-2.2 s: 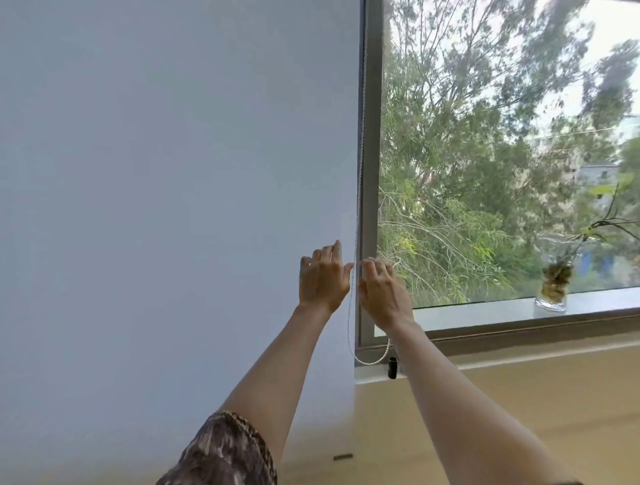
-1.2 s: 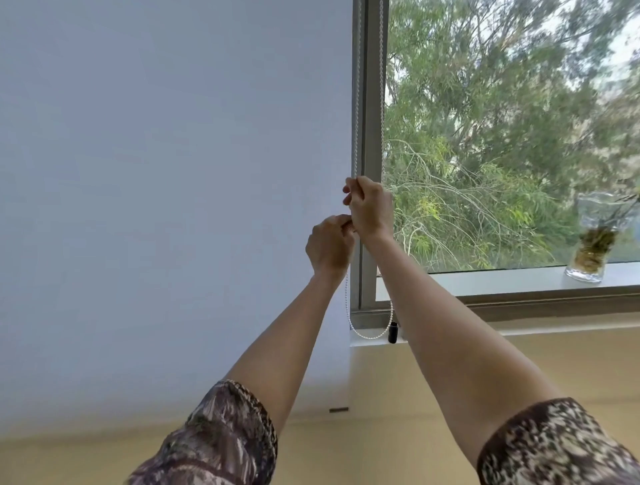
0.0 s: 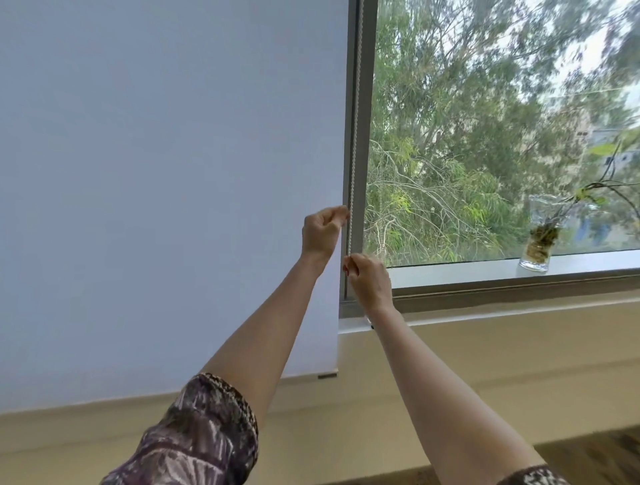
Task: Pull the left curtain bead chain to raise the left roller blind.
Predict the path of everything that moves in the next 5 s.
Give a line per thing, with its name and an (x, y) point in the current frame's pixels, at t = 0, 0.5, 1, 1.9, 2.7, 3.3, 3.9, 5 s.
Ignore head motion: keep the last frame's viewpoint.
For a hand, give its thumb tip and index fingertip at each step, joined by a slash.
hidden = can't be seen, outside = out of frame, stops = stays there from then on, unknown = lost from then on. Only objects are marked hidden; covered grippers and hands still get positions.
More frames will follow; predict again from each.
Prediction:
white bead chain loop: (351, 200) (343, 203) (325, 210) (325, 189) (292, 172) (324, 163) (331, 185) (356, 184)
grey roller blind: (172, 195) (170, 186) (157, 181) (115, 170) (92, 126) (85, 103) (71, 76) (30, 11)
left hand: (346, 210)/(353, 216) (338, 218)/(346, 221) (320, 271)/(330, 274) (299, 269)/(304, 270) (298, 187)/(310, 188) (326, 177)/(333, 179) (328, 266)/(342, 273) (337, 340)/(343, 327)
right hand: (352, 260)/(347, 270) (346, 300)/(341, 310) (343, 209)/(331, 206) (327, 138)/(310, 143) (299, 290)/(286, 296) (317, 346)/(310, 364) (356, 331)/(341, 332) (350, 266)/(338, 280)

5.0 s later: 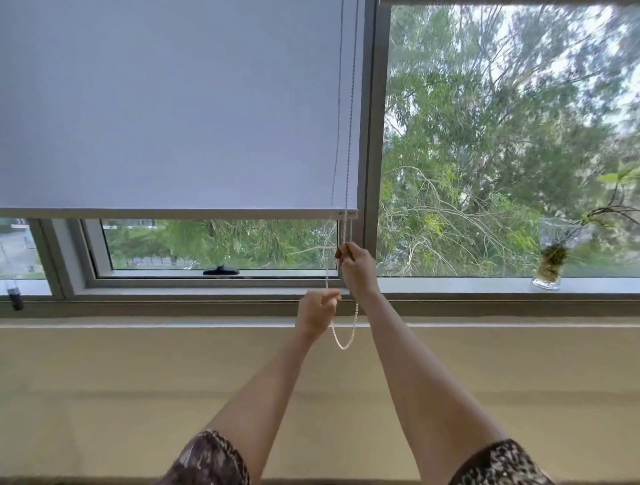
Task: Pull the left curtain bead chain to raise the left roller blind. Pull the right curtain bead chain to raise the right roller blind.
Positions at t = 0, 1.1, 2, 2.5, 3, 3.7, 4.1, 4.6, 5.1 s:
white bead chain loop: (346, 200) (340, 192) (347, 177) (350, 172) (354, 182) (358, 185) (358, 173) (355, 175) (353, 176)
grey roller blind: (180, 108) (177, 77) (150, 52) (156, 27) (174, 27) (165, 5) outside outside outside
left hand: (334, 302)/(341, 296) (335, 259)/(339, 260) (340, 301)/(340, 298) (344, 197)/(350, 202) (350, 225)/(354, 226) (353, 283)/(363, 287) (350, 307)/(354, 308) (340, 223)/(347, 224) (353, 237)/(357, 234)
right hand: (344, 252)/(335, 260) (356, 268)/(349, 265) (346, 208)/(334, 211) (343, 265)/(333, 272) (352, 302)/(342, 309) (364, 168)/(353, 173) (360, 200)/(347, 199) (353, 255)/(343, 257) (347, 290)/(340, 300)

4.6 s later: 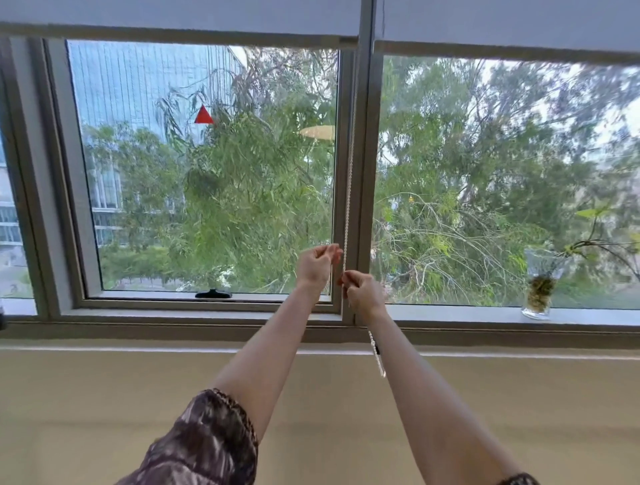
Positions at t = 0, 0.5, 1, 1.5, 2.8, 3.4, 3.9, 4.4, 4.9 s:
white bead chain loop: (348, 205) (346, 206) (345, 207) (350, 196) (340, 203) (353, 203) (353, 215) (350, 189) (365, 148)
grey roller blind: (180, 22) (194, 10) hidden hidden hidden hidden hidden hidden outside
left hand: (334, 250)/(340, 251) (346, 263)/(349, 261) (340, 306)/(348, 308) (344, 318)/(348, 319) (333, 282)/(341, 277) (338, 327)/(346, 326) (336, 277)/(341, 279) (350, 240)/(355, 236) (359, 252)/(369, 253)
right hand: (345, 281)/(336, 283) (339, 316)/(332, 326) (353, 239)/(339, 245) (350, 217)/(337, 215) (360, 254)/(349, 262) (351, 223)/(338, 227) (350, 267)/(342, 274) (343, 295)/(338, 304) (363, 186)/(352, 198)

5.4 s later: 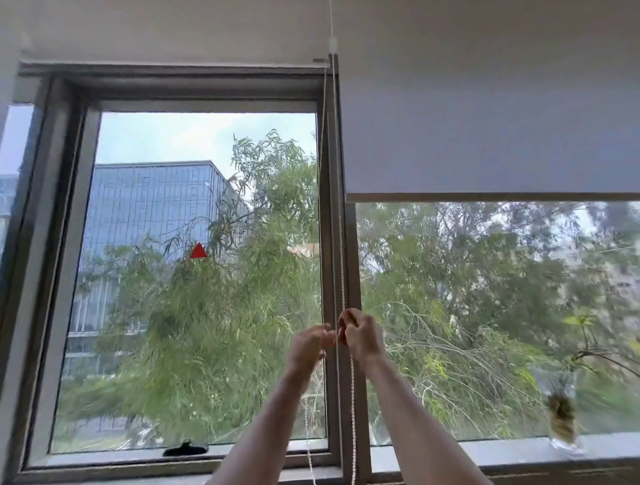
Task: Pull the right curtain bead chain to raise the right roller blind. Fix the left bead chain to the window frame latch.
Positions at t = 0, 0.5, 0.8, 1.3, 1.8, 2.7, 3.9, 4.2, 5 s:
white bead chain loop: (343, 290) (341, 266) (331, 254) (330, 256) (339, 266) (335, 273) (331, 326) (331, 326) (335, 360)
grey roller blind: (180, 32) outside outside outside outside outside hidden hidden hidden
left hand: (330, 337)/(339, 332) (337, 278)/(343, 280) (334, 277)/(341, 278) (333, 287)/(340, 281) (345, 329)/(356, 323) (340, 305)/(344, 302) (332, 398)/(338, 386) (327, 416)/(337, 408) (326, 458)/(338, 452)
right hand: (347, 318)/(338, 326) (334, 354)/(327, 367) (327, 380)/(327, 399) (356, 349)/(350, 368) (342, 280)/(331, 283) (341, 356)/(333, 367) (331, 367)/(330, 368) (329, 388)/(328, 390) (333, 433)/(332, 436)

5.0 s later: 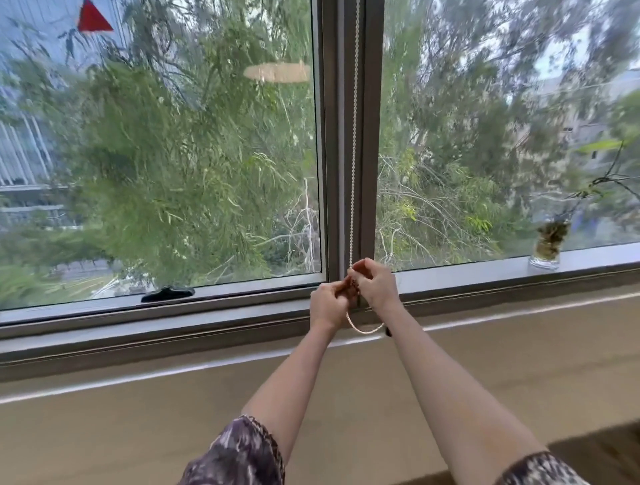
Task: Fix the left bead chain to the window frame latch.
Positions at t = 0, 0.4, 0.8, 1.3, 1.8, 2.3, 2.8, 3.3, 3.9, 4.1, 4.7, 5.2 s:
white bead chain loop: (353, 190) (351, 206) (356, 218) (347, 222) (350, 222) (350, 227) (350, 234) (355, 238) (356, 241) (365, 242) (373, 241) (372, 239)
small silver chain holder insert: (401, 327) (401, 327) (401, 327) (401, 327) (401, 321) (406, 318) (380, 307) (361, 312) (360, 325) (364, 329) (372, 324) (379, 320)
left hand: (346, 298)/(357, 291) (346, 298)/(354, 295) (354, 314)/(357, 313) (351, 310)/(353, 308) (359, 314)/(360, 309) (357, 314)/(354, 309) (357, 321)/(352, 319) (359, 329)/(356, 325) (362, 338)/(358, 331) (364, 341)/(361, 330) (375, 334)/(373, 325) (381, 327)/(380, 320)
right hand: (353, 273)/(352, 276) (349, 270)/(348, 272) (355, 261)/(352, 261) (394, 280)/(394, 280) (403, 324)/(395, 316) (411, 321)/(406, 320) (379, 310)/(378, 305) (363, 316)/(360, 308) (365, 330)/(358, 324) (367, 331)/(361, 326) (376, 323)/(373, 318) (379, 325)/(375, 316)

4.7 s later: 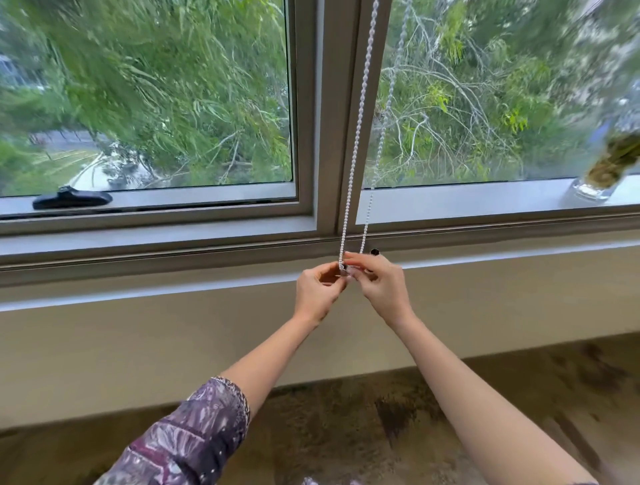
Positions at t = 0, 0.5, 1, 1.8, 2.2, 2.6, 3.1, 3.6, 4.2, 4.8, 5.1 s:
white bead chain loop: (365, 145) (366, 141) (413, 138) (399, 140) (375, 149) (354, 153) (344, 156) (340, 160) (341, 151) (342, 148) (336, 140)
small silver chain holder insert: (346, 269) (358, 259) (394, 243) (381, 243) (353, 251) (329, 262) (315, 270) (305, 277) (308, 272) (318, 268) (317, 268)
black chain holder sleeve: (375, 254) (375, 254) (375, 254) (363, 258) (338, 267) (320, 273) (309, 280) (301, 284) (305, 282) (314, 283) (311, 282)
left hand: (349, 279)/(348, 266) (359, 269)/(359, 258) (373, 267)/(357, 251) (376, 261)/(367, 252) (351, 267)/(341, 262) (331, 270)/(325, 264) (321, 281)/(317, 271) (310, 292)/(315, 279) (312, 285)/(316, 275) (320, 287)/(326, 281) (323, 289)/(323, 283)
right hand: (352, 268)/(348, 260) (356, 266)/(354, 254) (390, 251)/(392, 243) (378, 251)/(380, 247) (350, 258)/(353, 253) (333, 268)/(332, 261) (322, 275)/(319, 268) (314, 280)/(311, 274) (311, 281)/(311, 269) (316, 275)/(317, 272) (313, 277)/(314, 265)

